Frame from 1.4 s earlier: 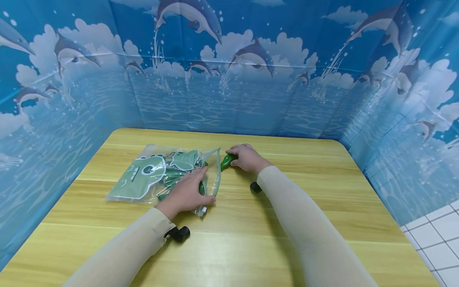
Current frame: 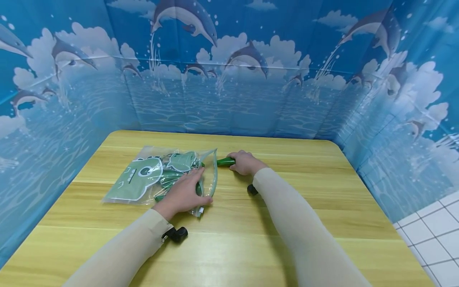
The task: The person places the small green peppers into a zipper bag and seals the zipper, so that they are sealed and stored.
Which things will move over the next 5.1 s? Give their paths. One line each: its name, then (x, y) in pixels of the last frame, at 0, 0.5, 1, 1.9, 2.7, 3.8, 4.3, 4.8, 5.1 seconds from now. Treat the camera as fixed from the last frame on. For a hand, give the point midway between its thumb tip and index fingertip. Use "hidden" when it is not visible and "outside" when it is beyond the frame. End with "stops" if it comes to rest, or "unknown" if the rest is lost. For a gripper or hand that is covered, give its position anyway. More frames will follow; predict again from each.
small green pepper: (226, 162) (226, 162) (226, 163) (226, 163) (230, 157) (210, 174) stops
right hand: (235, 162) (235, 162) (235, 162) (235, 162) (240, 161) (221, 175) (218, 176) stops

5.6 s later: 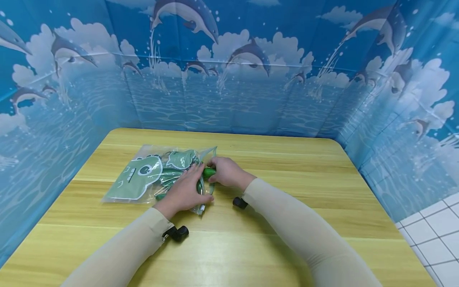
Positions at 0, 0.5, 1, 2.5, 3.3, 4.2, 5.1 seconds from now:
right hand: (214, 173) (212, 175) (213, 174) (217, 174) (220, 181) (220, 180) (213, 176)

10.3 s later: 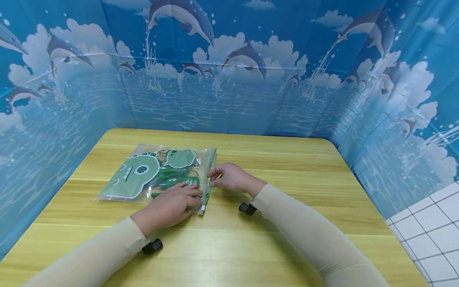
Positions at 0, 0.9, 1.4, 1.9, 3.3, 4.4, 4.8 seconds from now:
left hand: (206, 208) (204, 199) (199, 186) (196, 179) (202, 180) stops
right hand: (216, 181) (215, 176) (214, 173) (209, 175) (206, 180) stops

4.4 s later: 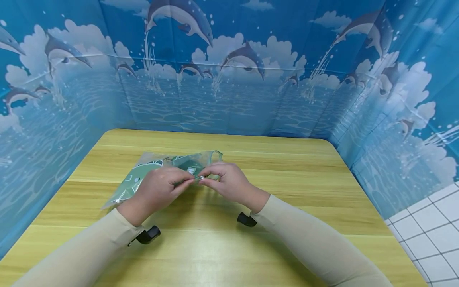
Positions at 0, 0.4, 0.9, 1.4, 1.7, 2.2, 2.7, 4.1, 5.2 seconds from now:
right hand: (206, 181) (207, 180) (209, 180) (213, 178) (215, 177) (219, 175) (222, 174) (230, 171) (234, 170)

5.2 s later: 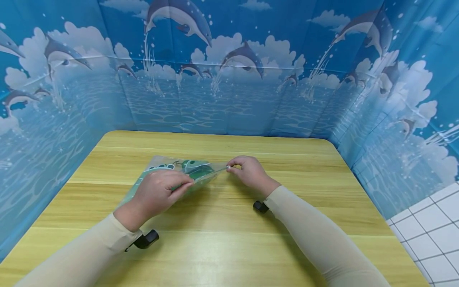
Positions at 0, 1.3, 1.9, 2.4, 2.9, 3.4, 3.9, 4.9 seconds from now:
clear zipper bag with green cartoon print: (175, 178) (178, 178) (179, 178) (180, 178) (181, 178) (181, 178) (182, 180) (186, 187)
left hand: (200, 185) (200, 186) (200, 186) (200, 185) (200, 186) (201, 186) (205, 193) (226, 217)
right hand: (234, 170) (238, 168) (241, 166) (244, 165) (246, 164) (246, 164) (245, 162) (248, 157)

